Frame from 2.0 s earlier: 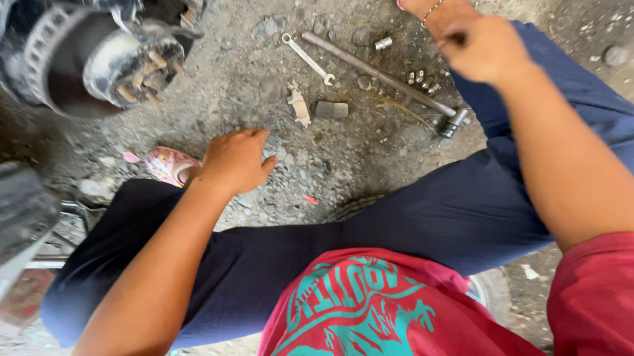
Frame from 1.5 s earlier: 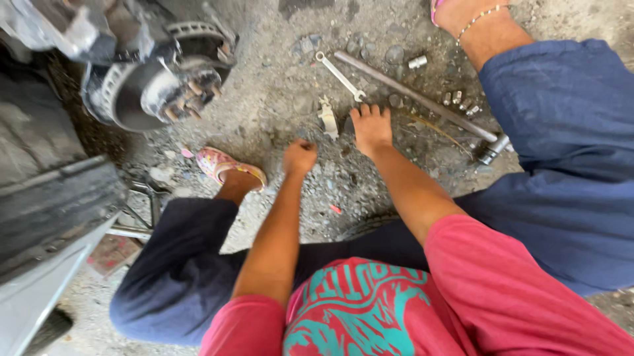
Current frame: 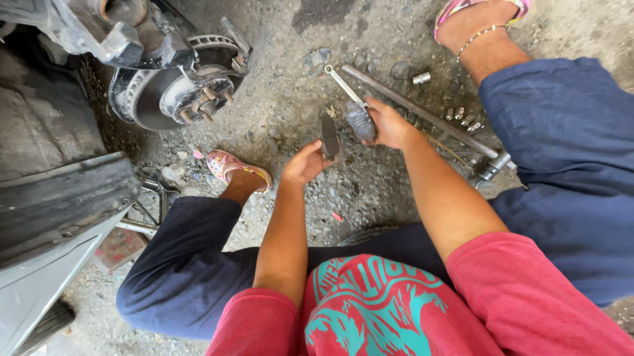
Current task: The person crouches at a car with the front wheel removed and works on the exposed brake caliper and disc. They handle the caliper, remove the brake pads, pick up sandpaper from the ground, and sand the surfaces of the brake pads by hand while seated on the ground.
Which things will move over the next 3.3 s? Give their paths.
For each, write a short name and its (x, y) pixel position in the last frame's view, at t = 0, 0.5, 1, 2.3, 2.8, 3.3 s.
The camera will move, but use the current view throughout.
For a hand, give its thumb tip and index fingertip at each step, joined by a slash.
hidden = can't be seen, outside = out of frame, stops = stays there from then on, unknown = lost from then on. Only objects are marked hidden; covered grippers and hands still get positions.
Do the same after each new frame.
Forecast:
brake pad with pale backing: (329, 136) (316, 141) (322, 142) (330, 149) (335, 148) hidden
brake pad with dark slotted shim: (360, 121) (341, 123) (341, 125) (375, 124) stops
left hand: (323, 139)/(336, 133) (313, 143)/(318, 135) (320, 143)/(324, 135) (341, 153)/(321, 148) (346, 145)/(330, 137) (342, 170)/(333, 161)
right hand: (359, 89)/(338, 108) (335, 100)/(316, 109) (322, 118)/(328, 116) (355, 120)/(366, 122) unknown

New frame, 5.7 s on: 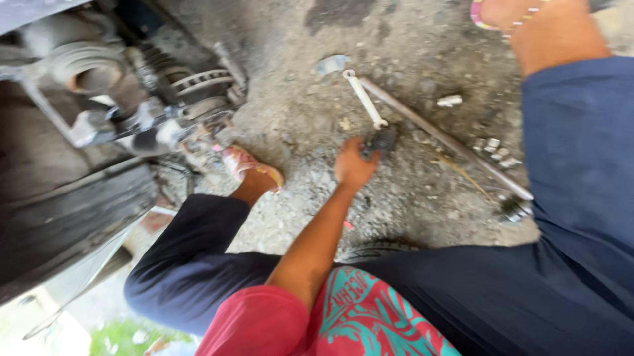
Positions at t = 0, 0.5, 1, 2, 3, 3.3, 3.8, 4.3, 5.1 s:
brake pad with dark slotted shim: (379, 141) (382, 143) (378, 140) (306, 206) (343, 180) (349, 180) (358, 174) (395, 146) (374, 161)
left hand: (380, 147)/(362, 136) (387, 156)/(371, 139) (385, 155)/(368, 140) (310, 233)/(272, 222) (131, 170)/(66, 160) (79, 106)/(51, 82) (88, 95)/(47, 74) (286, 210)/(269, 194) (311, 190)/(305, 166)

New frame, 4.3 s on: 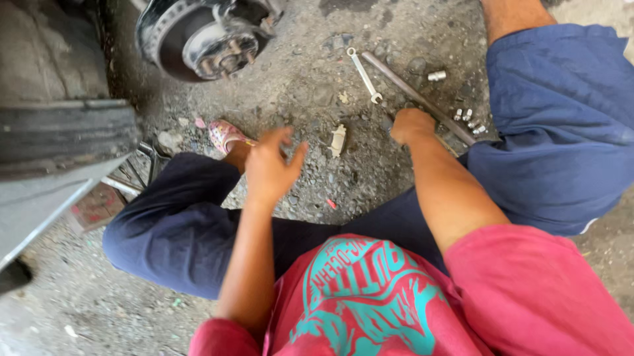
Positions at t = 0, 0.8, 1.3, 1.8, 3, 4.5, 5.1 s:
brake pad with dark slotted shim: (389, 123) (369, 136) (362, 135) (362, 135) (362, 135) hidden hidden
left hand: (307, 140)/(291, 125) (319, 142)/(314, 123) (346, 123)/(341, 104) (353, 172)/(343, 170) unknown
right hand: (387, 132)/(397, 128) (366, 138)/(374, 130) (367, 132)/(379, 125) unknown

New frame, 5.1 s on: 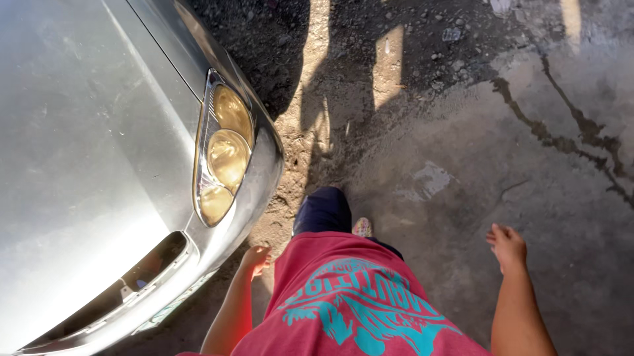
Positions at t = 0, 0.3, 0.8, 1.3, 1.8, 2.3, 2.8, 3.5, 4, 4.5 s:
reddish-brown sandpaper: hidden hidden (268, 3) (268, 3) (268, 3) (272, 20) outside outside (435, 102) (429, 205)
left hand: (279, 245)/(272, 257) (292, 188)/(289, 199) (270, 69)/(271, 82) (250, 27)/(248, 38) outside (306, 19)/(304, 28) outside outside (432, 82)/(436, 94) (461, 197)/(448, 207)
right hand: (491, 216)/(490, 218) (456, 116)/(453, 127) (413, 64)/(413, 75) outside outside (271, 21)/(273, 14) outside outside (433, 98)/(444, 113) (421, 201)/(423, 220)

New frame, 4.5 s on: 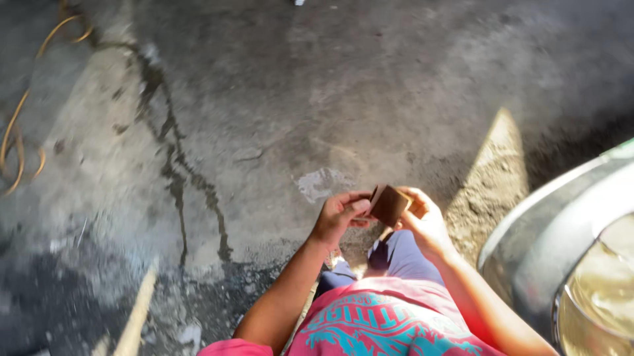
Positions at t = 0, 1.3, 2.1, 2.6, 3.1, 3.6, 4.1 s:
reddish-brown sandpaper: (389, 205) outside outside outside outside outside outside
left hand: (364, 205)/(371, 198) outside outside outside outside outside outside
right hand: (396, 211)/(396, 192) outside outside outside outside outside outside

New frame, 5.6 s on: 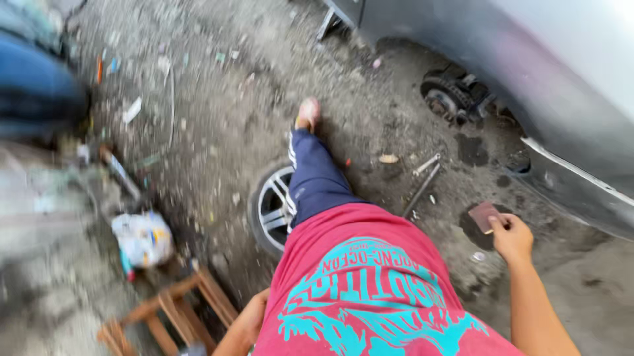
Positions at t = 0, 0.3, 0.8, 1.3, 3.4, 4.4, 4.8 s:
brake pad with pale backing: (388, 158) (388, 158) (388, 158) (388, 158) (410, 142) (403, 155) (399, 158)
reddish-brown sandpaper: (484, 217) (508, 182) (402, 187) (459, 198) hidden (435, 152) (415, 153)
left hand: (277, 298)/(294, 294) (253, 136)/(256, 140) (313, 143)/(323, 144) (365, 159)/(371, 157) (422, 120)/(425, 140) (415, 138)/(414, 154) (411, 142)/(412, 156)
right hand: (490, 210)/(494, 214) (512, 182)/(508, 183) (404, 192)/(409, 195) (456, 204)/(460, 209) (434, 159)/(447, 153) (425, 146)/(438, 150) (414, 151)/(427, 150)

